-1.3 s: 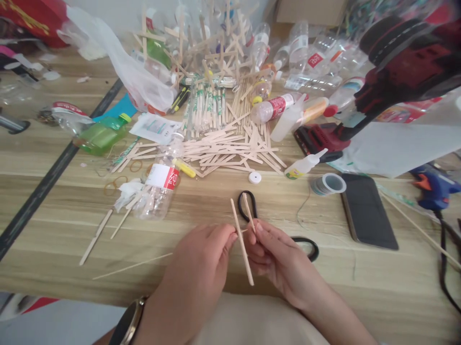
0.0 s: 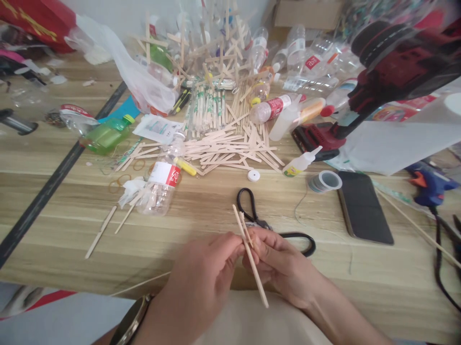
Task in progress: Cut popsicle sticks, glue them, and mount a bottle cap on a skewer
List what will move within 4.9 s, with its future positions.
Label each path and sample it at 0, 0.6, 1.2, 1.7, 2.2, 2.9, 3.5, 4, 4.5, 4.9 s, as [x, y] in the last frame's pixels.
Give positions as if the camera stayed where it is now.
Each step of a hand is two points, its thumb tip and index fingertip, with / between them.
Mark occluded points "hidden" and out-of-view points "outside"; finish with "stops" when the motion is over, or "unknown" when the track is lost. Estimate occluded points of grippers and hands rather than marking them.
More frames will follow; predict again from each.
skewer with popsicle stick crosspiece: [246, 246] [237, 242] [225, 243] [239, 240] [248, 241] [244, 244] [245, 244] [244, 243] [246, 247] [247, 251]
popsicle stick: [247, 233] [262, 207] stops
glue bottle with yellow-green label: [301, 163] [301, 163] [298, 166] [307, 207] [282, 202] [273, 205] [269, 206] [270, 206] [279, 210] [279, 214]
left hand: [234, 246]/[242, 265] [232, 239]/[231, 258] [228, 240]/[221, 259] [242, 241]/[234, 251] [248, 238]/[244, 249] [246, 241]/[244, 253] [245, 242]/[244, 255] [244, 241]/[243, 254] [248, 244]/[244, 257] [249, 248]/[244, 261]
right hand: [256, 235]/[263, 260] [291, 194]/[290, 190] [282, 175]/[291, 172] [312, 207]/[300, 192] [296, 188]/[279, 192] [285, 188]/[285, 206] [280, 187]/[285, 212] [279, 188]/[284, 212] [288, 200]/[280, 204] [285, 204]/[281, 204]

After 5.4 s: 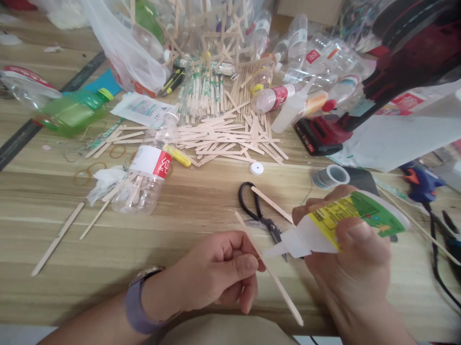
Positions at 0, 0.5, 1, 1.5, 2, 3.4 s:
skewer with popsicle stick crosspiece: [262, 258] [266, 261] [267, 266] [265, 258] [264, 267] [269, 236]
glue bottle with yellow-green label: [337, 224] [340, 219] [347, 223] [341, 221] hidden [334, 195]
left hand: [270, 258]/[258, 273] [271, 257]/[262, 277] [271, 257]/[256, 285] [271, 254]/[263, 284] [273, 261]/[257, 293] [268, 238]/[261, 255]
right hand: [343, 213]/[334, 222] [354, 211]/[325, 206] [358, 222]/[331, 202] [353, 216]/[319, 205] unknown

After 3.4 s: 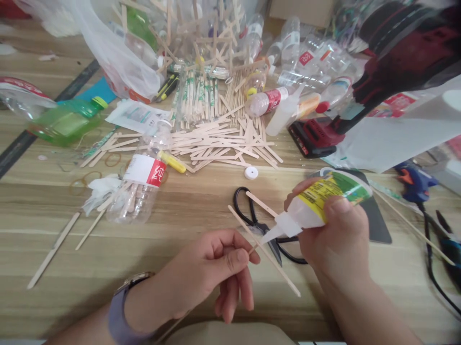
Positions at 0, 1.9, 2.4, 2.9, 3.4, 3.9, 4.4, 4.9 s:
skewer with popsicle stick crosspiece: [259, 243] [225, 238] [221, 237] [223, 236] [242, 220] [237, 227] [236, 230] [241, 234]
glue bottle with yellow-green label: [321, 203] [266, 202] [261, 202] [259, 195] [283, 186] [276, 190] [286, 186] [287, 187]
left hand: [258, 247]/[253, 263] [240, 217]/[236, 239] [237, 218]/[235, 238] [235, 214]/[233, 237] [243, 222]/[237, 237] [242, 221]/[234, 241] [242, 226]/[235, 247] [242, 226]/[236, 247]

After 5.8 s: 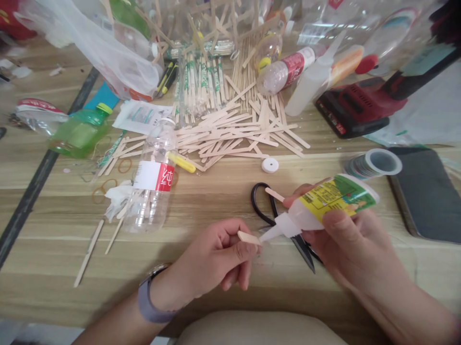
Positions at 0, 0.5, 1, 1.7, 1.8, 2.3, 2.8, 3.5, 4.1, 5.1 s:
skewer with popsicle stick crosspiece: [256, 241] [258, 238] [259, 237] [262, 243] [262, 243] [262, 246] [258, 247] [264, 247] [265, 248] [263, 254]
glue bottle with yellow-green label: [326, 204] [365, 205] [352, 215] [340, 210] [340, 210] [342, 209] [340, 208] [331, 205] [329, 203] [325, 202]
left hand: [268, 241]/[252, 256] [262, 234]/[257, 252] [265, 237]/[258, 254] [266, 235]/[262, 259] [266, 235]/[261, 260] [264, 234]/[257, 263] [267, 242]/[261, 266] [267, 245]/[259, 255] [270, 249]/[260, 257] [269, 252]/[259, 265]
right hand: [326, 210]/[297, 200] [380, 214]/[340, 186] [350, 230]/[333, 201] [349, 220]/[315, 202] [348, 219]/[316, 203] [354, 220]/[320, 205] [353, 215]/[314, 205] [339, 210]/[305, 204] [345, 204]/[304, 203] [338, 199]/[302, 207]

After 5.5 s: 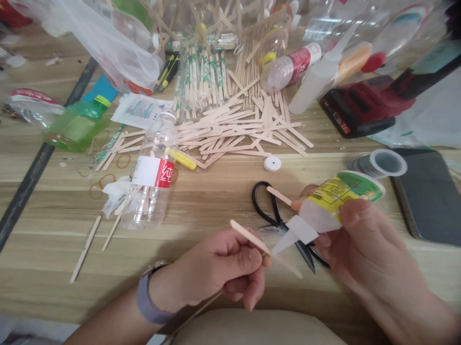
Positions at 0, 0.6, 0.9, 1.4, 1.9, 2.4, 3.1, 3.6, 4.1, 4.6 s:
skewer with popsicle stick crosspiece: [268, 252] [267, 255] [265, 255] [270, 262] [272, 269] [275, 273] [272, 268] [269, 260] [267, 253] [271, 258]
glue bottle with yellow-green label: [333, 202] [339, 201] [341, 203] [341, 208] [351, 214] [350, 214] [340, 203] [333, 197] [347, 194] [337, 182]
left hand: [269, 251]/[265, 268] [268, 246]/[261, 269] [271, 250]/[261, 270] [273, 268]/[266, 278] [279, 278]/[262, 281] [278, 281]/[258, 274] [275, 279]/[256, 272] [273, 269]/[255, 265] [273, 260]/[251, 257] [279, 271]/[255, 265]
right hand: [347, 200]/[312, 213] [356, 198]/[314, 203] [358, 204]/[316, 199] [367, 216]/[314, 197] [385, 230]/[323, 203] [378, 224]/[327, 196] [389, 202]/[314, 193] [365, 180]/[309, 196] [380, 186]/[325, 202] [312, 196]/[316, 179]

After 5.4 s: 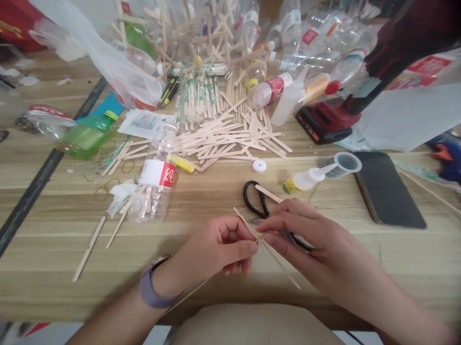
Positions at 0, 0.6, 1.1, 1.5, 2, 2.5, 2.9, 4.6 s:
skewer with popsicle stick crosspiece: [259, 239] [257, 236] [251, 230] [252, 230] [252, 229] [250, 227] [240, 212] [241, 223]
glue bottle with yellow-green label: [304, 180] [304, 180] [304, 180] [304, 180] [304, 180] [304, 180] [304, 180] [319, 206]
left hand: [265, 243]/[250, 249] [265, 237]/[253, 249] [260, 232]/[246, 244] [258, 232]/[244, 243] [259, 233]/[246, 244] [257, 232]/[245, 241] [245, 215]/[239, 227] [249, 228]/[227, 230]
right hand: [268, 231]/[259, 235] [280, 212]/[277, 220] [284, 217]/[273, 221] [301, 226]/[315, 240] [355, 213]/[366, 248] [298, 231]/[297, 240] [266, 257]/[283, 279] [327, 210]/[318, 181]

